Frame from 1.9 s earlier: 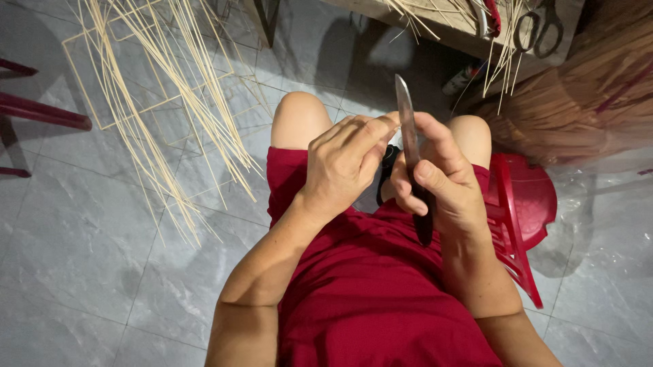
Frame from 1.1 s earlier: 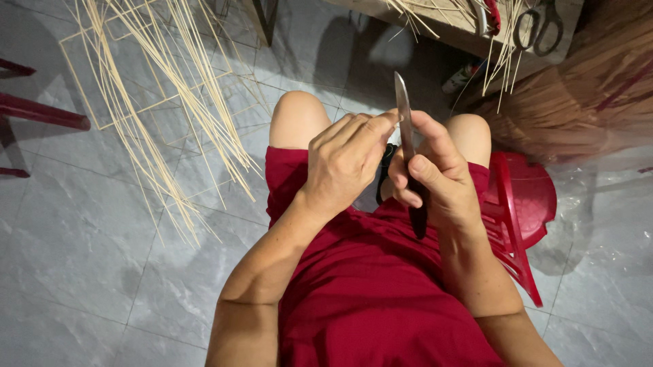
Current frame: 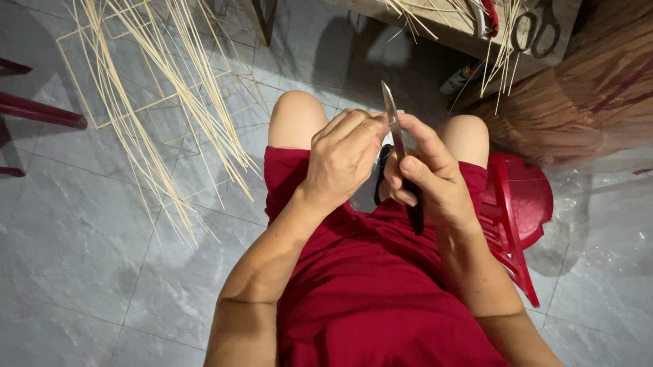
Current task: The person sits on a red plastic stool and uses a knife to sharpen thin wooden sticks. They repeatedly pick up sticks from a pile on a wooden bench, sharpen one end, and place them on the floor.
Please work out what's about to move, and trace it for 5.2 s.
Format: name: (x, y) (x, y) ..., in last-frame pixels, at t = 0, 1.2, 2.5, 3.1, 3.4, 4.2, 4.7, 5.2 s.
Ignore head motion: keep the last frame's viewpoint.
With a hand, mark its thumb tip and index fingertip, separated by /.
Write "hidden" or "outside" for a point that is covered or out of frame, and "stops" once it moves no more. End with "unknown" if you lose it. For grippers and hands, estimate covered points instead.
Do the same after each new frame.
black-handled knife: (401, 156) (394, 164) (568, 110) (433, 116) (427, 119) (417, 116) stops
thin split wooden stick: (391, 119) hidden (285, 173) (207, 133) (217, 127) hidden hidden hidden
small bunch of thin wooden strips: (181, 87) (181, 87) (181, 87) (181, 87) (181, 87) (181, 87) (173, 108) (165, 113)
left hand: (383, 127)/(390, 116) (359, 122)/(355, 92) (242, 226)/(250, 235) (214, 147)/(219, 136) (221, 136)/(225, 127) (205, 128)/(199, 112) (198, 124)/(164, 111) (181, 128)/(155, 108)
right hand: (409, 162)/(399, 117) (388, 157)/(381, 124) (570, 89)/(597, 61) (428, 101)/(428, 88) (420, 103)/(419, 91) (412, 100)/(411, 87) stops

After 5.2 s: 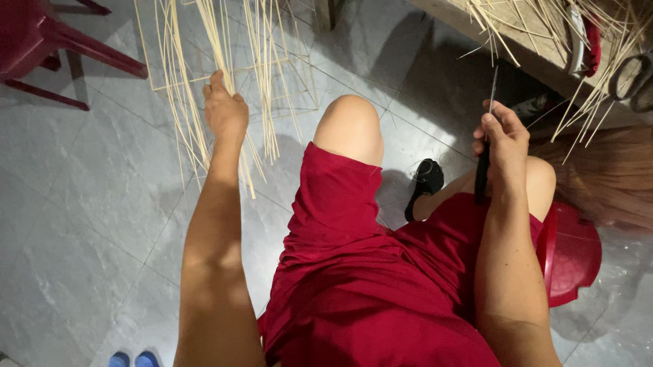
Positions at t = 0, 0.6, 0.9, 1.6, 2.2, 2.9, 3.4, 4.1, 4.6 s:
black-handled knife: (488, 133) (481, 123) (486, 118) (491, 108) (498, 109) (529, 94) (541, 82) (607, 114) (506, 107)
left hand: (237, 97)/(216, 73) (398, 37)/(401, 28) (444, 23)/(446, 19) (476, 5)/outside outside (475, 28)/(501, 17) (483, 19)/(488, 36) (473, 11)/(473, 10) (466, 49)/(467, 49)
right hand: (485, 115)/(486, 103) (481, 105)/(480, 93) (488, 100)/(484, 89) (496, 89)/(489, 80) (505, 88)/(498, 79) (534, 73)/(534, 57) (550, 61)/(538, 49) (646, 88)/(649, 85) (503, 67)/(499, 60)

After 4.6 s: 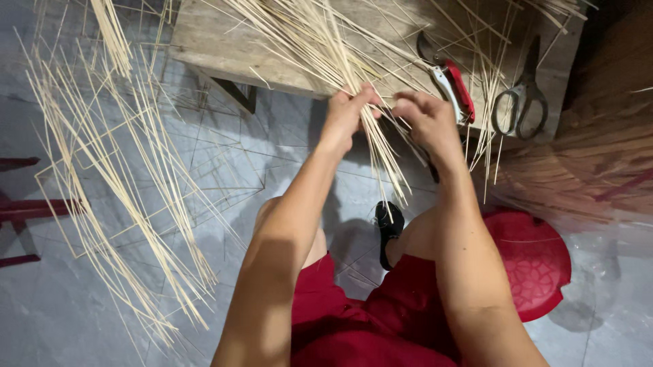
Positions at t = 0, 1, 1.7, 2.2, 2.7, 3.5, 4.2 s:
black-handled knife: (418, 143) (491, 113) (576, 88) (449, 93) (383, 108) (383, 121) hidden
large bundle of thin wooden sticks: (342, 66) (311, 65) (333, 55) (350, 46) (332, 59) (343, 95) (373, 82)
left hand: (368, 91)/(371, 88) (321, 67)/(326, 55) (349, 62)/(352, 57) (384, 76)/(379, 63) (355, 74)/(360, 64) (110, 267)/(106, 256) (226, 175)/(217, 158)
right hand: (401, 109)/(396, 100) (512, 49)/(505, 43) (602, 65)/(585, 70) (424, 88)/(415, 85) (359, 110)/(355, 114) (359, 116)/(353, 115) (411, 79)/(406, 72)

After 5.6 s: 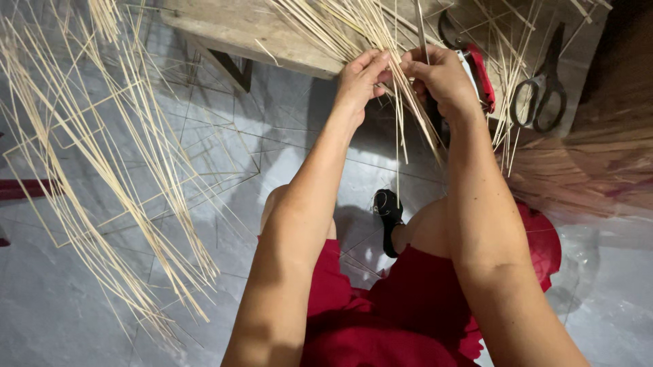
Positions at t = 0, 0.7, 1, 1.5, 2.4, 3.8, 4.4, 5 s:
black-handled knife: (428, 66) (424, 66) (427, 60) (490, 54) (528, 57) (432, 77) (444, 62) (510, 65)
large bundle of thin wooden sticks: (383, 49) (405, 65) (408, 70) (459, 71) (496, 61) (361, 44) (362, 41) (332, 48)
left hand: (386, 54)/(391, 61) (402, 91)/(404, 94) (400, 104)/(407, 111) (385, 180)/(374, 190) (388, 184)/(380, 188) (382, 50)/(385, 49) (376, 44)/(379, 46) (334, 43)/(334, 32)
right hand: (404, 65)/(404, 65) (396, 51)/(395, 51) (407, 42)/(402, 54) (478, 18)/(471, 37) outside/(520, 19) (404, 77)/(405, 77) (416, 59)/(414, 60) (501, 24)/(492, 39)

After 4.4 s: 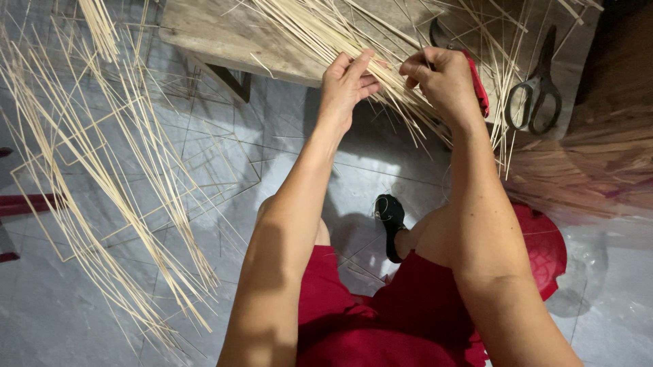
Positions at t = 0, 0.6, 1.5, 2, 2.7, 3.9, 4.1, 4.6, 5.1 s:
black-handled knife: (433, 69) (496, 70) (537, 94) (435, 101) (310, 148) (315, 124) (324, 117) (337, 122) (327, 124)
large bundle of thin wooden sticks: (352, 51) (324, 59) (335, 34) (332, 54) stops
left hand: (367, 54)/(370, 56) (326, 54)/(326, 43) (375, 50)/(352, 27) (393, 54)/(400, 37) (178, 214)/(167, 203) (259, 182)/(246, 164) (306, 108)/(299, 99) (270, 119)/(257, 116) (261, 127)/(253, 123)
right hand: (406, 67)/(403, 67) (486, 31)/(478, 46) (529, 67)/(516, 79) (411, 90)/(408, 101) (299, 150)/(292, 149) (296, 125)/(288, 120) (306, 120)/(294, 111) (314, 130)/(302, 121) (304, 132)/(295, 123)

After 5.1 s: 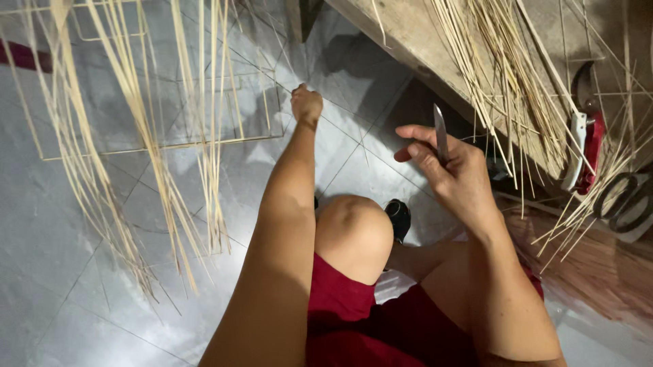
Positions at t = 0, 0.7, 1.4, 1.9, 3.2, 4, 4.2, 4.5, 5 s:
black-handled knife: (443, 155) (451, 163) (440, 145) (450, 155) (465, 162) (538, 82) (544, 90) (591, 95) (632, 126)
single thin wooden stick: (280, 46) (273, 45) (297, 46) (123, 337) (154, 77) hidden hidden hidden hidden
left hand: (313, 87)/(305, 78) (285, 78)/(286, 71) (337, 88)/(313, 65) (259, 101)/(258, 75) (212, 63)/(189, 55) (464, 144)/(468, 130) (459, 131)/(460, 120) (462, 126)/(465, 112) (475, 127)/(477, 115)
right hand: (412, 149)/(404, 132) (419, 156)/(409, 138) (411, 139)/(403, 121) (423, 146)/(413, 129) (438, 149)/(427, 131) (534, 84)/(537, 75) (521, 95)/(534, 94) (568, 101)/(572, 97) (608, 133)/(601, 124)

